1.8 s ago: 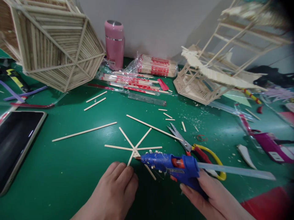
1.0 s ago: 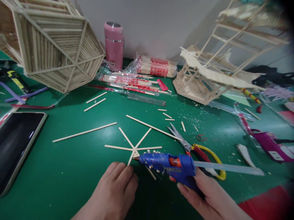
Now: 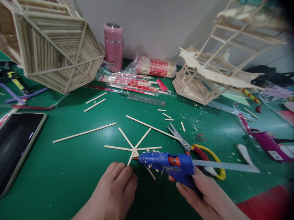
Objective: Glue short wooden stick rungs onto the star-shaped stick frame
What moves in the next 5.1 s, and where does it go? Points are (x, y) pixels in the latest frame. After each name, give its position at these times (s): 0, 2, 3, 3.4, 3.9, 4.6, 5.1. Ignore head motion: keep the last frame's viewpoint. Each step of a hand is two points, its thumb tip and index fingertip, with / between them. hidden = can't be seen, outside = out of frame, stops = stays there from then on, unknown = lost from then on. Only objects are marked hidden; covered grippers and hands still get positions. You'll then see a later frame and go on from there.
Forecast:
blue hot glue gun: (170, 166) (170, 167) (198, 123) stops
left hand: (136, 181)/(137, 183) (134, 177)/(135, 185) (136, 164)/(140, 166) (132, 163)/(134, 163) (129, 161)/(132, 167) stops
right hand: (180, 185)/(172, 166) (180, 188)/(169, 165) (203, 128)/(205, 125) (158, 159)/(154, 159) (141, 161)/(139, 167) (140, 159)/(136, 163) (142, 159)/(139, 164)

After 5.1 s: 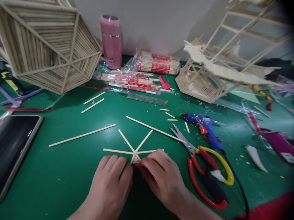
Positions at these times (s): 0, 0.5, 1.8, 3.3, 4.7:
long wooden stick: (83, 136) (83, 136) (83, 136) (83, 136) (79, 140)
left hand: (129, 167)/(132, 175) (130, 164)/(130, 175) (131, 163)/(131, 175) (132, 169)/(132, 168) (96, 138)/(97, 133)
right hand: (143, 165)/(140, 169) (144, 166)/(143, 167) (142, 164)/(142, 167) (176, 169)/(188, 188) (223, 165)/(217, 158)

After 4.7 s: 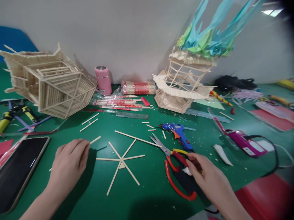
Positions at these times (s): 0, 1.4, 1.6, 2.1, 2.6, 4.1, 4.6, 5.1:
red and yellow scissors: (170, 155) (187, 151) (197, 147) (157, 150) (141, 154) (139, 156) stops
long wooden stick: (79, 151) (95, 181) (97, 178) (94, 177) (94, 174) (95, 177) stops
left hand: (91, 147)/(92, 144) (110, 177)/(116, 175) (112, 176)/(116, 174) (111, 176)/(116, 169) (112, 167)/(116, 167) (112, 171)/(116, 170) (114, 170)/(118, 168) (112, 174)/(118, 167)
right hand: (188, 161)/(187, 157) (198, 159)/(183, 152) (193, 158)/(185, 152) (148, 164)/(146, 161) (136, 173)/(133, 161) (134, 176)/(133, 164) (135, 178)/(132, 165) (134, 179)/(131, 163)

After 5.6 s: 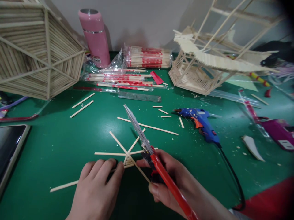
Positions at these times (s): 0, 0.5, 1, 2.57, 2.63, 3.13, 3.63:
red and yellow scissors: (152, 155) (152, 156) (151, 156) (157, 182) stops
long wooden stick: (92, 178) (92, 178) (92, 178) (95, 216) (96, 215) (102, 219) (102, 215)
left hand: (115, 174)/(122, 164) (116, 176)/(123, 165) (117, 176)/(124, 164) (118, 193)/(131, 194) (120, 194)/(134, 191) (126, 201)/(145, 196) (126, 203)/(145, 189)
right hand: (150, 187)/(142, 166) (148, 185)/(142, 161) (149, 187)/(142, 164) (167, 218)/(156, 172) (166, 218)/(154, 170) (157, 211)/(152, 179) (153, 205)/(150, 182)

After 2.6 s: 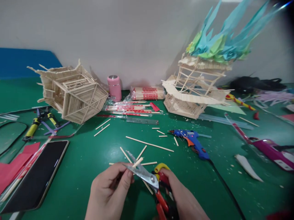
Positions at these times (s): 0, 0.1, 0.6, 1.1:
red and yellow scissors: (154, 183) (154, 183) (156, 187) (156, 190)
left hand: (129, 170)/(135, 174) (130, 171)/(137, 172) (133, 174)/(142, 173) (133, 176)/(143, 171)
right hand: (162, 210)/(154, 176) (161, 209)/(152, 175) (156, 208)/(152, 183) (154, 208)/(151, 189)

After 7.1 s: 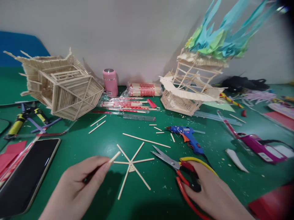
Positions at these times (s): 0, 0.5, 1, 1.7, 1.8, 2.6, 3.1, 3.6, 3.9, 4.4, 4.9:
long wooden stick: (91, 178) (114, 212) (96, 204) (87, 182) stops
short wooden rung: hidden hidden (152, 204) (140, 177) (139, 178) (132, 173) stops
right hand: (183, 178)/(183, 165) (152, 206)/(147, 207) (147, 201)/(150, 214) (142, 176)/(140, 175) (140, 179)/(137, 176) (136, 172)/(130, 164) (137, 173)/(133, 175) (137, 172)/(134, 174) (139, 171)/(136, 172) stops

